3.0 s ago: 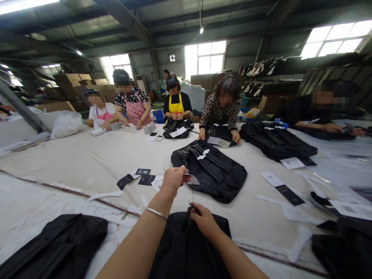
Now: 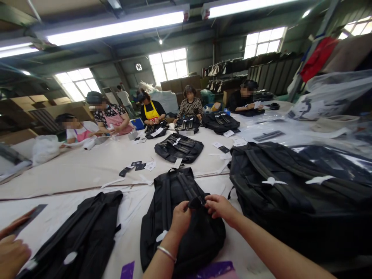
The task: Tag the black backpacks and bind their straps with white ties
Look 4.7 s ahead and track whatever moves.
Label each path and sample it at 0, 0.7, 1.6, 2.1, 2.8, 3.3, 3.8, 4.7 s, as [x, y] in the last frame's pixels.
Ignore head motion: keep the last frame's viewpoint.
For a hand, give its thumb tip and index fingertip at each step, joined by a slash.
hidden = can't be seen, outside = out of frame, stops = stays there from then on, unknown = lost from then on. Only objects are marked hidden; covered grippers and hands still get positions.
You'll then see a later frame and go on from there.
black backpack: [181, 221] [182, 216] [183, 212] [188, 165] [179, 218] [181, 224] stops
white strap tie: hidden hidden hidden hidden [188, 218] [196, 217] stops
left hand: [194, 206]/[195, 207] [193, 216]/[192, 202] [191, 209]/[192, 200] unknown
right hand: [206, 202]/[204, 200] [196, 212]/[193, 206] [196, 206]/[193, 204] [214, 183]/[211, 183] [195, 220]/[195, 228] [209, 222]/[208, 220] [176, 235]/[173, 232] [153, 222]/[150, 224]

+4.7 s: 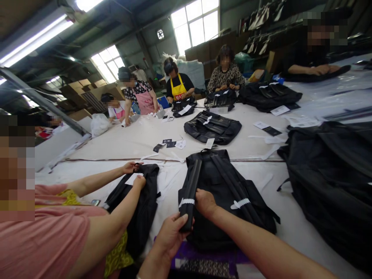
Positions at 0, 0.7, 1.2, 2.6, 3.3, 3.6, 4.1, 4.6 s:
black backpack: [221, 201] [221, 198] [221, 199] [216, 201] stops
left hand: [188, 215]/[189, 214] [185, 213]/[189, 211] [191, 213]/[192, 210] [200, 233]/[206, 219] [188, 230]/[199, 221] [184, 231]/[197, 217] [187, 236]/[198, 221] [227, 246]/[235, 230]
right hand: [193, 197]/[190, 198] [194, 197]/[194, 198] [198, 199]/[197, 195] [238, 225]/[229, 222] [253, 234]/[238, 221] [257, 229]/[241, 218] [256, 230]/[241, 224] [254, 244]/[235, 228]

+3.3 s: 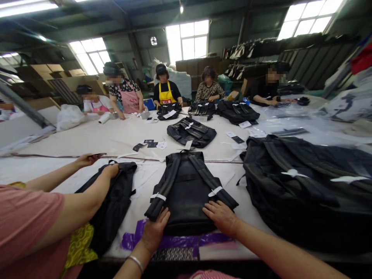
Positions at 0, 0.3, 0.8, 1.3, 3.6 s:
left hand: [159, 221]/[171, 213] [155, 223]/[169, 209] [157, 227]/[170, 213] [193, 234]/[200, 217] [156, 178]/[155, 184]
right hand: [214, 218]/[203, 209] [217, 215]/[207, 207] [217, 216]/[206, 212] [214, 227]/[200, 215] [210, 200]/[208, 197]

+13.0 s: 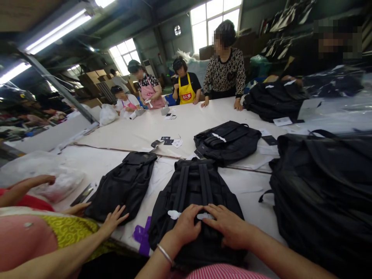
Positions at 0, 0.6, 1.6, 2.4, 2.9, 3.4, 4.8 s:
black backpack: [196, 211] [195, 207] [193, 204] [193, 205] [195, 208] [191, 205] [194, 210]
white strap tie: [205, 216] [206, 180] [206, 212] [206, 214] [207, 214] [207, 214] [231, 207]
left hand: [199, 223]/[205, 208] [210, 188]/[210, 182] [200, 209]/[207, 210] [200, 214]/[205, 213] [187, 209]/[190, 212] unknown
right hand: [225, 241]/[203, 221] [213, 169]/[213, 177] [212, 212]/[210, 212] [212, 211]/[207, 213] [217, 203]/[218, 205] [213, 224]/[209, 221] [230, 189]/[234, 189]

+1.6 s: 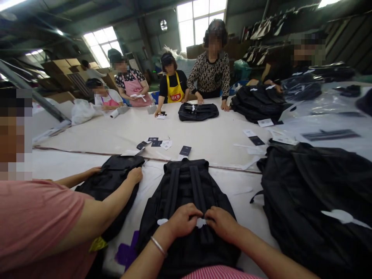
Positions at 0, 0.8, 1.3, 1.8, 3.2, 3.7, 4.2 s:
black backpack: [187, 215] [187, 216] [190, 219] [186, 219] [191, 227] [193, 226] [191, 222]
white strap tie: [201, 222] [201, 224] [203, 225] [203, 225] [230, 217] [209, 206] [222, 205]
left hand: [196, 221]/[203, 221] [196, 226]/[200, 225] [181, 222]/[185, 224] unknown
right hand: [208, 222]/[206, 222] [207, 221]/[203, 223] [213, 211]/[214, 214] [212, 239]/[207, 235] [230, 200]/[233, 199] [210, 215]/[207, 215] [208, 224]/[206, 223]

